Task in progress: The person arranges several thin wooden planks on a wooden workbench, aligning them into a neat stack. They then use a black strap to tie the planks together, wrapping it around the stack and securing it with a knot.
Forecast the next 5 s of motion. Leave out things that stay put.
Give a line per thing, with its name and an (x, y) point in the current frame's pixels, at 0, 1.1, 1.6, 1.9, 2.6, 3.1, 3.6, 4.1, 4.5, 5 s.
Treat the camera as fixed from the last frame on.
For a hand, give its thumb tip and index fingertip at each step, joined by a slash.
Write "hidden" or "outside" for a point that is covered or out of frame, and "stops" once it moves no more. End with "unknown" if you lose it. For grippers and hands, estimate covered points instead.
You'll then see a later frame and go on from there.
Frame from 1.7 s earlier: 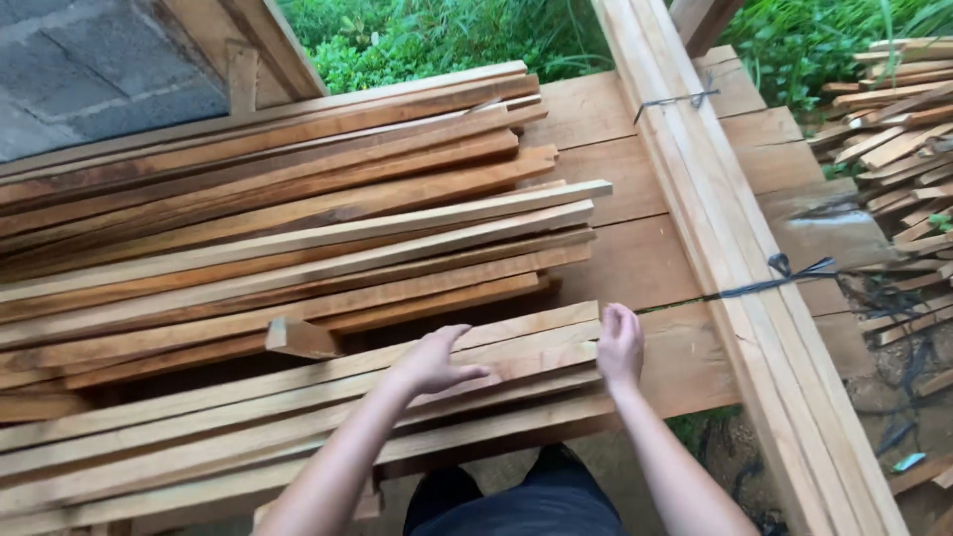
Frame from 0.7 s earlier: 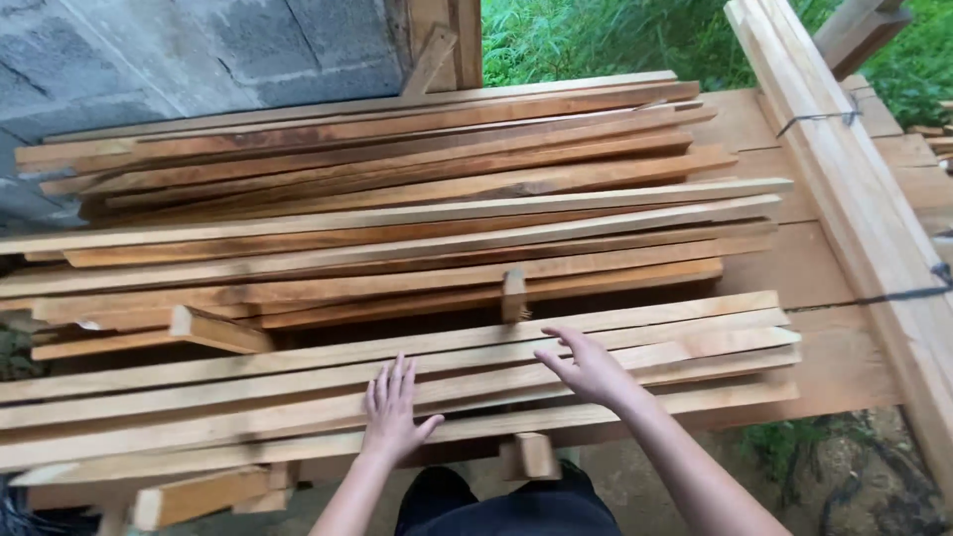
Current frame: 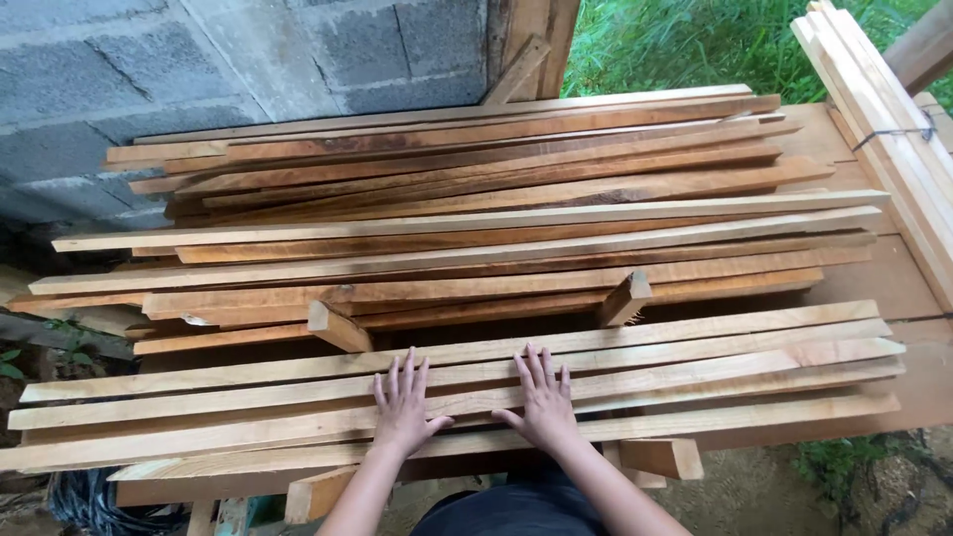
thin pale plank with whitish edge: (491, 441) (491, 441) (491, 441) (485, 449) (485, 436) (470, 416) (468, 409) (467, 406) (477, 407) (477, 406)
left hand: (451, 421)/(424, 355) (455, 431)/(446, 360) (444, 431)/(454, 367) (458, 462)/(449, 424) (428, 454)/(430, 429) (432, 431)/(426, 414) (429, 433)/(423, 405) (434, 430)/(427, 404) (447, 429)/(435, 400) (448, 428)/(441, 403)
right hand: (493, 417)/(520, 353) (522, 423)/(508, 355) (520, 418)/(501, 362) (512, 456)/(513, 421) (559, 440)/(555, 421) (546, 419)/(543, 410) (541, 419)/(536, 394) (539, 416)/(536, 392) (546, 418)/(547, 391) (550, 418)/(546, 389)

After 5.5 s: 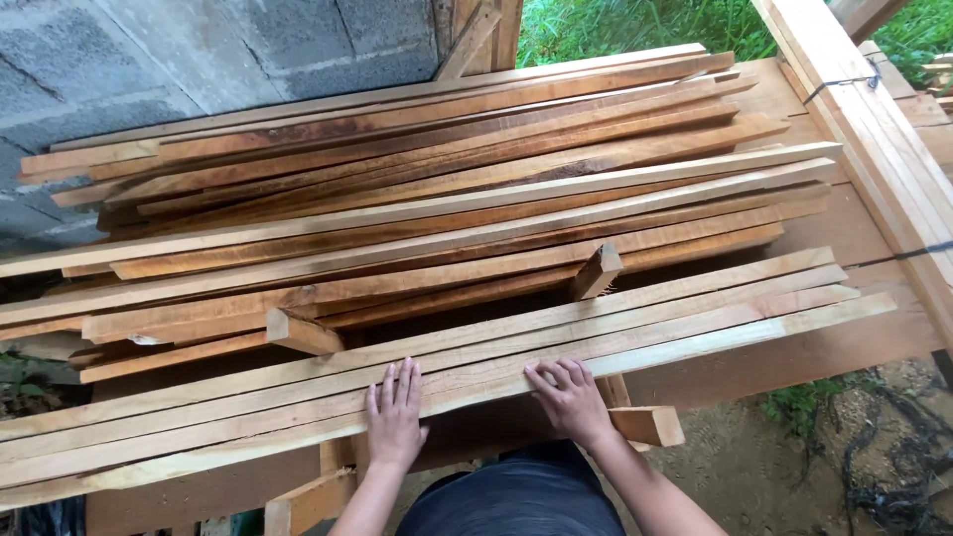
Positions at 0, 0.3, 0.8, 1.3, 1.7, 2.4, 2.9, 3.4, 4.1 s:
stack of thin light wooden planks: (444, 366) (435, 365) (436, 361) (444, 377) (442, 366) (442, 386) (432, 394) (396, 385) (366, 403)
thin pale plank with whitish edge: (465, 392) (457, 392) (454, 392) (464, 405) (460, 401) (453, 423) (442, 424) (411, 416) (384, 434)
left hand: (427, 428)/(413, 365) (427, 428)/(412, 364) (423, 426)/(413, 363) (426, 432)/(426, 367) (438, 434)/(399, 376) (398, 403)/(406, 410) (400, 410)/(416, 413) outside/(292, 526) (246, 448)/(272, 452)
right hand: (537, 397)/(528, 370) (526, 393)/(513, 370) (507, 404)/(500, 362) (506, 414)/(484, 348) (464, 393)/(480, 318) (435, 367)/(456, 345) (430, 370)/(449, 339) (275, 435)/(261, 386) (210, 415)/(266, 397)

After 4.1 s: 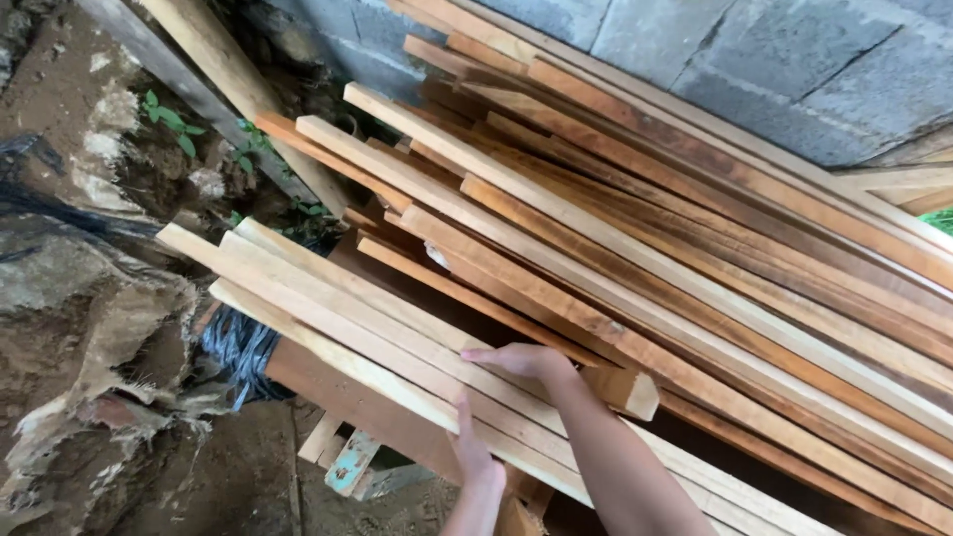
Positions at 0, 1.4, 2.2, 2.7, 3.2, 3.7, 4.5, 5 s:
stack of thin light wooden planks: (625, 476) (673, 494) (688, 502) (670, 484) (680, 490) (691, 515) (613, 482) (614, 482)
thin pale plank with whitish edge: (603, 503) (666, 526) outside (662, 521) (673, 526) outside (596, 511) (597, 512)
left hand: (461, 400)/(458, 405) (662, 489)/(633, 490) (704, 519)/(663, 513) (702, 512)/(668, 499) (695, 519)/(661, 504) (411, 501)/(413, 487) (458, 406)/(462, 417) (432, 396)/(450, 391)
right hand: (464, 359)/(487, 356) (723, 496)/(718, 454) (763, 526)/(738, 463) (768, 503)/(758, 476) (774, 518)/(770, 464) (530, 475)/(530, 416) (453, 357)/(494, 350) (448, 351)/(468, 350)

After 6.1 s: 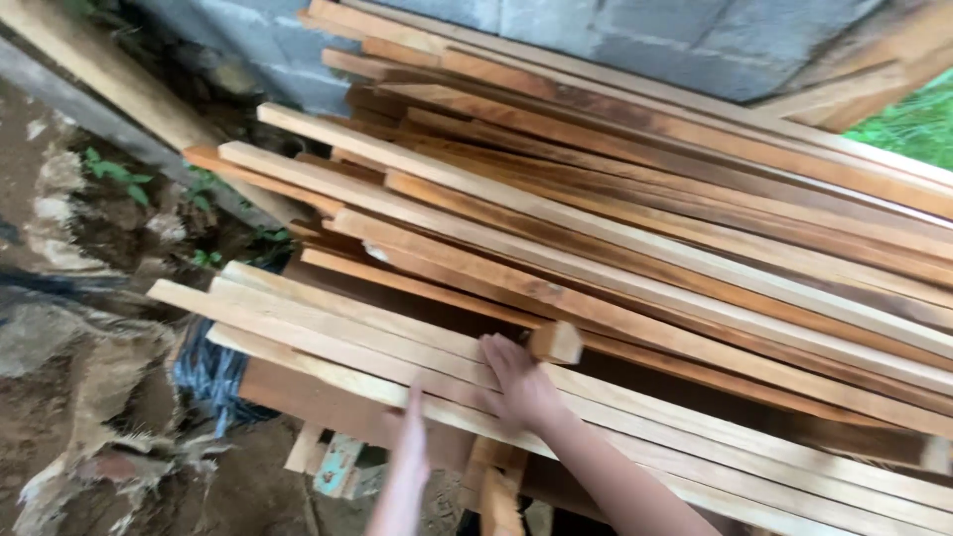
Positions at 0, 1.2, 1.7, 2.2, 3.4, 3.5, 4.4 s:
stack of thin light wooden planks: (618, 435) (693, 460) (670, 449) (667, 450) (663, 449) (666, 448) (673, 447)
thin pale plank with whitish edge: (610, 467) (685, 493) (669, 480) (662, 485) (658, 482) (661, 482) (672, 483)
left hand: (417, 386)/(393, 401) (643, 475)/(672, 409) (656, 499)/(695, 425) stops
right hand: (477, 391)/(488, 339) (703, 472)/(711, 454) (721, 519)/(709, 508) (734, 518)/(722, 499) (685, 507)/(667, 492) (687, 506)/(669, 490) (661, 492)/(648, 474)

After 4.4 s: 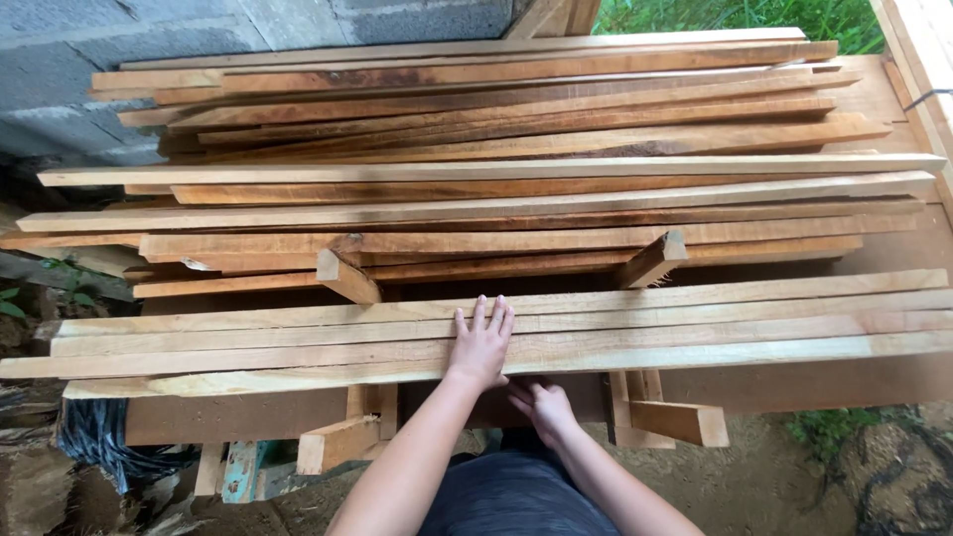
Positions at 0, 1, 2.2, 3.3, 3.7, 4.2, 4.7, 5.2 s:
stack of thin light wooden planks: (499, 333) (496, 336) (504, 343) (502, 361) (498, 362) (493, 358) stops
thin pale plank with whitish edge: (506, 363) (500, 367) (508, 371) (506, 391) (497, 390) (494, 387) stops
left hand: (503, 385)/(511, 306) (491, 370)/(508, 310) (486, 306)/(480, 314) (501, 330)/(492, 322) (497, 336)/(491, 323) stops
right hand: (530, 382)/(520, 373) (528, 351)/(512, 373) (489, 301)/(529, 319) (514, 320)/(535, 319) (514, 321)/(530, 319) (535, 316)/(540, 319) (538, 318)/(548, 320) (495, 320)/(501, 323)

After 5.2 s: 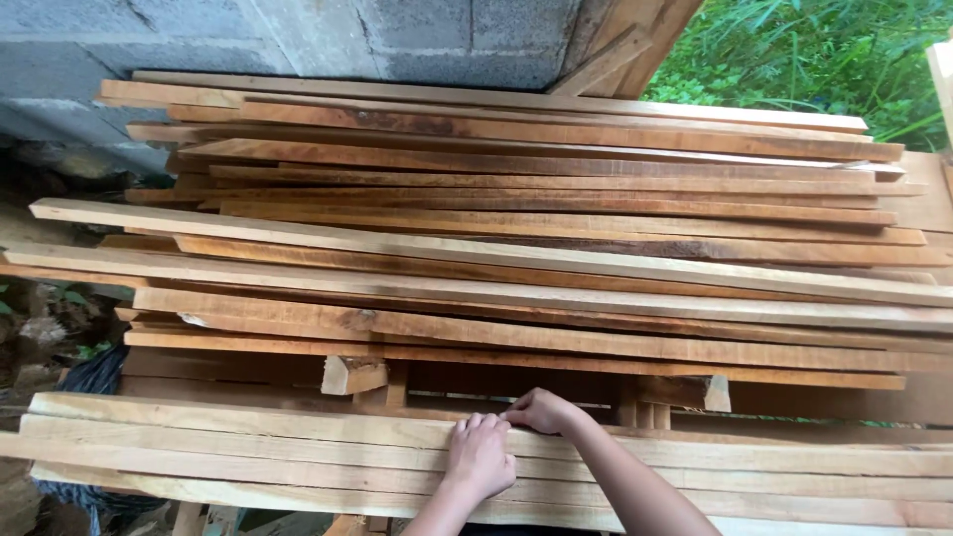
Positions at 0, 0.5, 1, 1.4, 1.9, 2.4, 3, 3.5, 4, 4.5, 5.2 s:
left hand: (506, 457)/(503, 427) (502, 456)/(503, 425) (504, 456)/(505, 424) (501, 455)/(503, 427) (513, 449)/(498, 428) (514, 413)/(496, 427) (509, 419)/(492, 426) (513, 501)/(499, 447) (493, 531)/(500, 453) (493, 500)/(503, 455) (493, 499)/(504, 453)
right hand: (505, 419)/(509, 416) (520, 423)/(520, 420) (512, 420)/(509, 419) (503, 405)/(502, 405) (498, 414)/(507, 423) (517, 414)/(532, 425) (517, 417)/(534, 422) (513, 479)/(550, 433) (507, 484)/(545, 435) (501, 500)/(533, 443) (509, 413)/(543, 431)

